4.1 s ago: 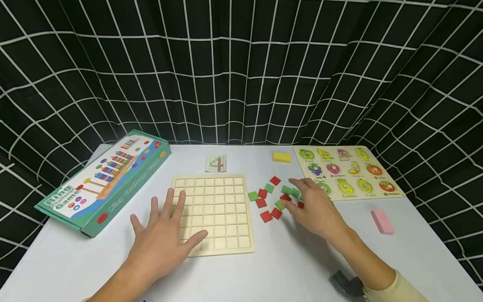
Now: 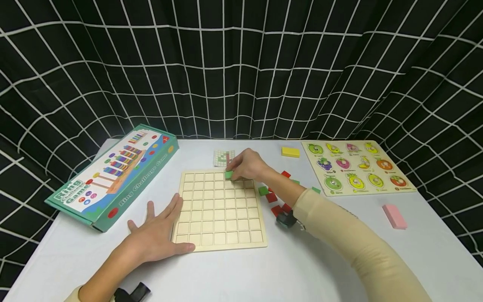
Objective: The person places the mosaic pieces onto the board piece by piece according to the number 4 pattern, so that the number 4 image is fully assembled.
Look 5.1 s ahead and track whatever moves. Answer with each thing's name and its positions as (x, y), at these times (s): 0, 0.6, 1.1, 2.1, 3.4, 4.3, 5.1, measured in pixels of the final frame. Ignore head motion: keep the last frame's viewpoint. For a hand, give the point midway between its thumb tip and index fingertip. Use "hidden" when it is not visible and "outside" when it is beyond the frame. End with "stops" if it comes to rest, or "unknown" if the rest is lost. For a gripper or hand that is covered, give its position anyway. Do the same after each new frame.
green square mosaic tile: (279, 182) (279, 182) (279, 182) (279, 182) (279, 182) (276, 178) (266, 176)
right hand: (235, 176) (234, 177) (234, 178) (270, 168) (283, 184) (281, 179) (271, 177)

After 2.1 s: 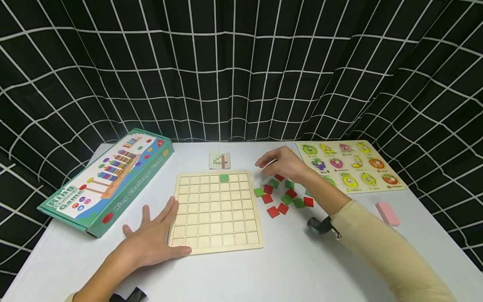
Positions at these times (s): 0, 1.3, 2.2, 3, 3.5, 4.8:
green square mosaic tile: (274, 183) (274, 183) (271, 179) (261, 177) (248, 176) (218, 184)
right hand: (265, 169) (278, 184) (276, 180) (266, 178) (254, 179) (224, 185)

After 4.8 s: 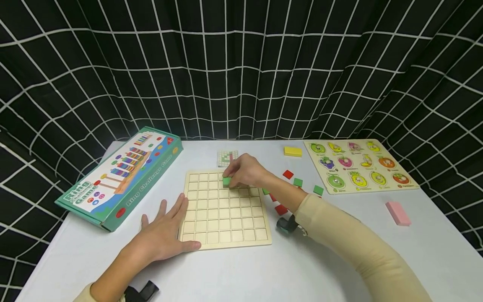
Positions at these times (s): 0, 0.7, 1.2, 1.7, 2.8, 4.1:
right hand: (233, 183) (229, 185) (229, 185) (229, 186) (259, 182) (272, 191)

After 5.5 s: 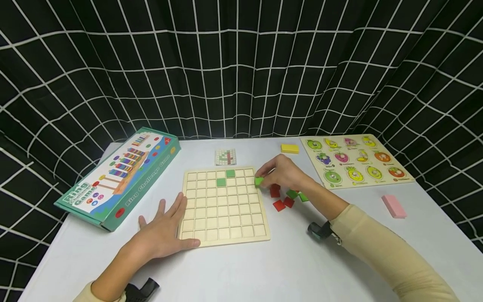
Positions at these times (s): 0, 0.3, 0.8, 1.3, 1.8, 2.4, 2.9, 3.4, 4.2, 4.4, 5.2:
bright green square mosaic tile: (259, 180) (254, 181) (244, 182) (232, 184) (223, 187) (213, 189) stops
right hand: (264, 183) (258, 182) (249, 183) (237, 186) (227, 188) (220, 190) (217, 191) (217, 192) (218, 192) (218, 192) (221, 189)

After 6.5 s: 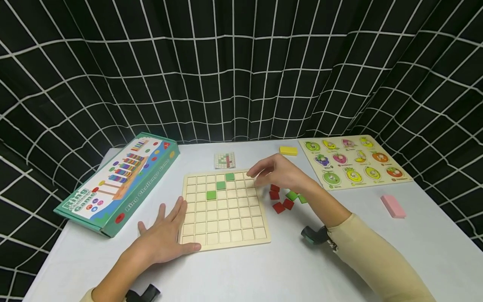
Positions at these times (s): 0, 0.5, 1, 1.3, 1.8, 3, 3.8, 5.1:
bright green square mosaic tile: (291, 196) (291, 196) (291, 196) (292, 195) (292, 195) (290, 191) (285, 187) (258, 189)
right hand: (257, 180) (283, 181) (294, 192) (294, 195) (295, 198) (292, 193) (289, 189) (263, 190)

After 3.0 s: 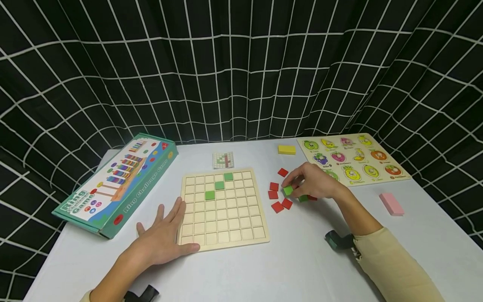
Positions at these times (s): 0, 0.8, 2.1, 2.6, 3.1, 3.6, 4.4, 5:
bright green square mosaic tile: (288, 190) (284, 187) (256, 188) (241, 190) (226, 193) (215, 197) (199, 201) (198, 205)
right hand: (291, 192) (287, 189) (262, 190) (246, 191) (232, 196) (222, 199) (206, 204) (205, 206)

